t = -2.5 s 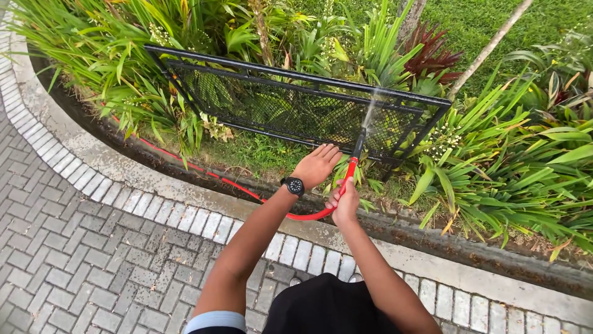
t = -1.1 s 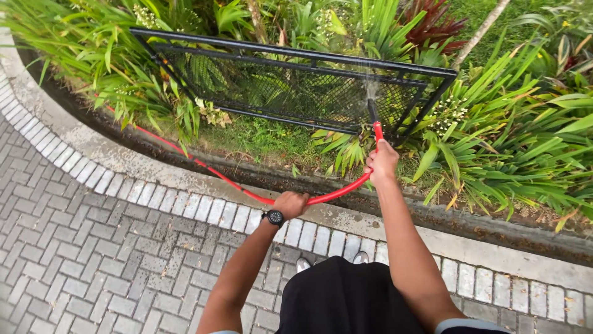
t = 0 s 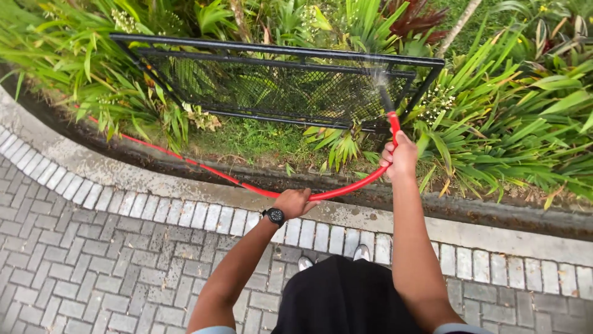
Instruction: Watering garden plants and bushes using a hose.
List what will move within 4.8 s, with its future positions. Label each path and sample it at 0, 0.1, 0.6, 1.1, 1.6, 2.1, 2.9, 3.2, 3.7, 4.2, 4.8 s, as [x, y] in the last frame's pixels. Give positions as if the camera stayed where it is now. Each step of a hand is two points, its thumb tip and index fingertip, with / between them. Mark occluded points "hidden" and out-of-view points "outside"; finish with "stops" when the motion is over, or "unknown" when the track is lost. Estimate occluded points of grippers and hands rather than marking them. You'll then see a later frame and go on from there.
red garden hose with black nozzle: [334, 193] [331, 189] [349, 196] [375, 179] [332, 167] [306, 148] [401, 146] [439, 155] [453, 191] [530, 255] outside
left hand: [319, 203]/[305, 196] [314, 198]/[301, 191] [333, 206]/[319, 200] [358, 193]/[342, 198] [319, 187]/[310, 195] [299, 168]/[291, 180] [384, 163]/[370, 170] [419, 173]/[404, 181] [439, 209]/[425, 222] [516, 273]/[497, 285] outside
right hand: [396, 130]/[386, 129] [401, 135]/[394, 132] [414, 132]/[405, 132] [424, 112]/[415, 113] [359, 88]/[349, 90] [319, 65]/[311, 67] [457, 81]/[446, 80] [492, 89]/[480, 86] [489, 114]/[475, 112] [582, 173]/[567, 169] outside

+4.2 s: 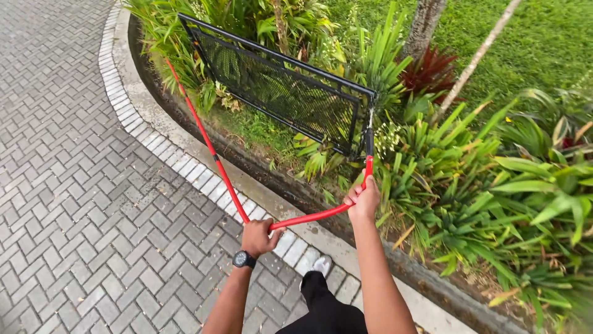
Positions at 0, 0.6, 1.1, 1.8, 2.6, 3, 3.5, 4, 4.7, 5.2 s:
red garden hose with black nozzle: [301, 219] [362, 305] outside [486, 310] [494, 272] [494, 270] [493, 264] [486, 266] stops
left hand: [285, 229]/[268, 233] [346, 319]/[325, 318] outside [460, 316]/[438, 314] [474, 283]/[451, 285] [475, 284]/[453, 286] [472, 276]/[451, 279] [466, 276]/[444, 279] stops
right hand: [372, 175]/[364, 169] [454, 258]/[442, 252] outside [577, 258]/[559, 249] [578, 220]/[563, 217] [562, 212]/[548, 210] [570, 207]/[557, 204] [566, 214]/[548, 209] [554, 209]/[534, 203] [563, 218]/[542, 211]

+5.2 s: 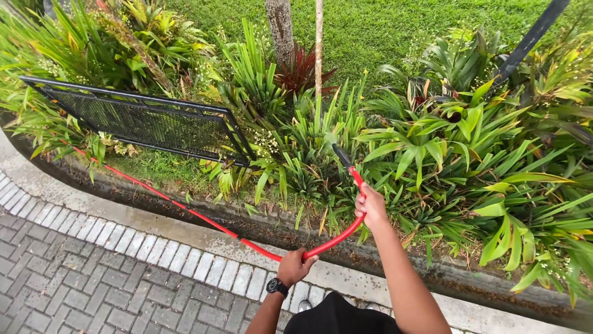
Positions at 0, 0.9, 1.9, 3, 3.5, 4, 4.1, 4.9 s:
red garden hose with black nozzle: [330, 243] [324, 265] [327, 261] [343, 251] [344, 254] [342, 256] [343, 257] [401, 299]
left hand: [318, 257]/[305, 260] [310, 279]/[298, 283] [316, 274]/[302, 282] [331, 264]/[317, 269] [328, 268]/[313, 272] [325, 268]/[310, 273] [328, 269]/[313, 273] [375, 292]/[353, 294]
right hand: [365, 183]/[354, 182] [365, 211]/[358, 211] [378, 208]/[371, 205] [393, 197]/[389, 194] [387, 202]/[382, 203] [387, 206]/[381, 207] [392, 208]/[384, 207] [479, 281]/[471, 278]

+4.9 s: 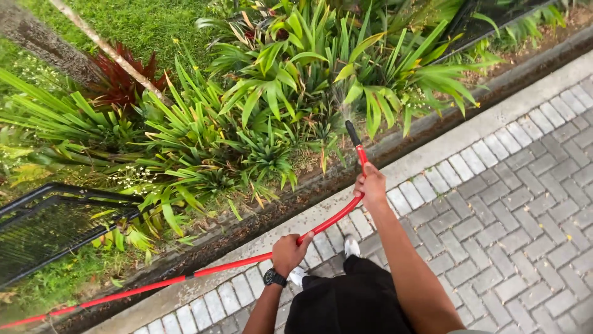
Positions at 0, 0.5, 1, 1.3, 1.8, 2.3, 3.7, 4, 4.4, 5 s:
red garden hose with black nozzle: [332, 221] [322, 235] [341, 254] [396, 270] [533, 266] outside outside outside outside outside
left hand: [312, 233]/[300, 247] [317, 257]/[314, 274] [344, 277]/[341, 297] [403, 296]/[398, 318] [555, 292]/[544, 315] outside outside outside outside outside
right hand: [368, 162]/[363, 164] [309, 168]/[303, 173] [324, 176]/[316, 180] [374, 192]/[368, 196] [505, 179]/[495, 183] outside outside outside outside outside

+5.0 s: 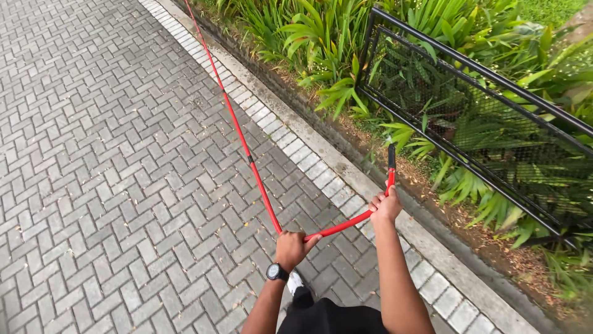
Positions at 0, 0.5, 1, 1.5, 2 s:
red garden hose with black nozzle: [335, 228] [396, 279] outside outside outside
left hand: [320, 238]/[302, 245] [385, 294]/[361, 300] outside outside outside
right hand: [395, 186]/[388, 181] [460, 231]/[450, 226] [457, 300]/[446, 290] outside outside

